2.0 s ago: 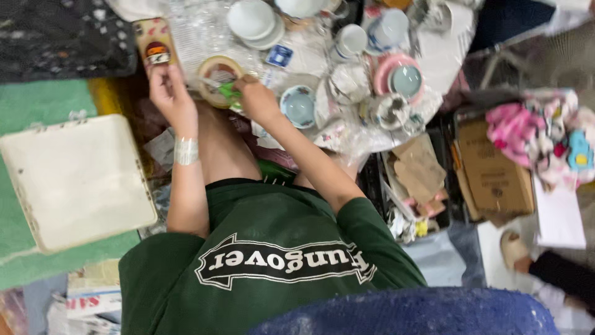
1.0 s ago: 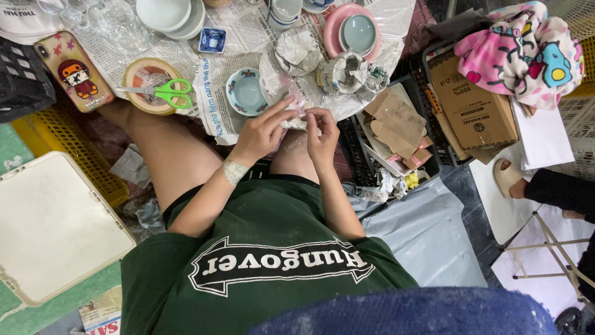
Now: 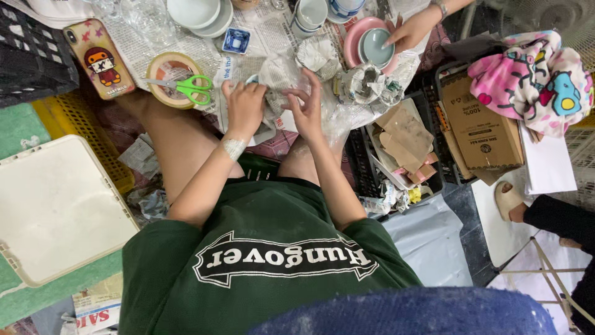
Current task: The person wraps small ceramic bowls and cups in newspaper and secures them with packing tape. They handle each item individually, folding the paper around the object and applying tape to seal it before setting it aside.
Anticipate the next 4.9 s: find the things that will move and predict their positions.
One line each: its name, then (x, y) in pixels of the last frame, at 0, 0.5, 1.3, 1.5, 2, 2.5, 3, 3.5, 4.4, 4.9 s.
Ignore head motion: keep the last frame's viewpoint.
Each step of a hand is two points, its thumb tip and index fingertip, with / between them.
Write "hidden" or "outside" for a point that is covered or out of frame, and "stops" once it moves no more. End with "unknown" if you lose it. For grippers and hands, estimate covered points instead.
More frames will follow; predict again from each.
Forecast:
small pale blue ceramic bowl: (257, 91) (257, 99) (256, 104) (254, 102) (249, 97) (258, 109) (256, 102) (256, 104) (258, 99) (258, 97)
newspaper sheet with blue lettering: (249, 104) (238, 94) (239, 89) (245, 90) (242, 89) (242, 91) (244, 87) stops
left hand: (260, 98)/(266, 90) (265, 108)/(264, 91) (265, 120)/(260, 109) (261, 109)/(255, 90) (258, 111)/(253, 110) (273, 119)/(265, 100) (267, 129)/(265, 106) (270, 119)/(274, 112) (272, 114)/(268, 107) (258, 122)/(263, 115)
right hand: (289, 97)/(304, 71) (271, 102)/(287, 58) (275, 106)/(283, 63) (270, 107)/(286, 62) (268, 104)/(292, 65) (264, 100)/(292, 59) (267, 103)/(291, 63) (276, 111)/(300, 79) (276, 109)/(297, 72) (277, 105)/(296, 74)

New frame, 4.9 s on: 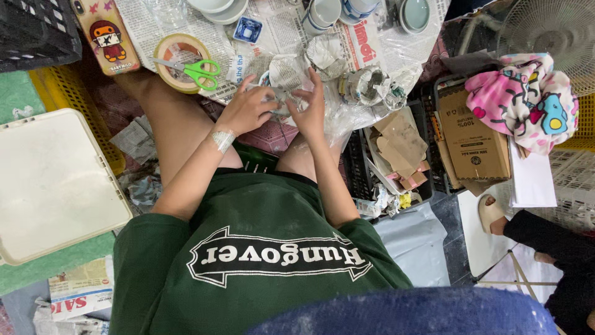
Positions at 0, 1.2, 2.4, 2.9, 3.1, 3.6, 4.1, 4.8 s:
left hand: (268, 115)/(274, 109) (268, 114)/(274, 108) (270, 114)/(279, 102) (266, 113)/(276, 108) (268, 113)/(277, 108) (272, 115)/(277, 110) (273, 115)/(278, 110) (257, 98)/(245, 91)
right hand: (289, 100)/(311, 71) (290, 108)/(297, 70) (294, 123)/(286, 106) (283, 104)/(287, 98) (285, 100)/(289, 94) (286, 90)/(300, 70) (288, 84)/(294, 66) (267, 97)/(273, 87)

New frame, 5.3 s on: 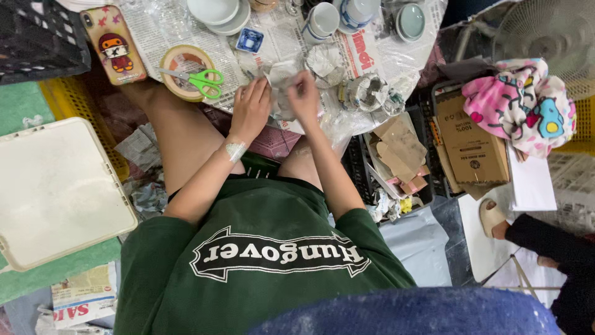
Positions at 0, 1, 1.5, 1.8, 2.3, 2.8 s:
left hand: (274, 103)/(268, 86) (284, 118)/(273, 71) (278, 113)/(279, 79) (277, 105)/(277, 81) (270, 96)/(265, 73) (272, 92)/(273, 69)
right hand: (288, 83)/(293, 81) (290, 83)/(291, 76) (289, 100)/(294, 75) (291, 109)/(301, 86) (297, 107)/(302, 101) (293, 108)/(306, 90)

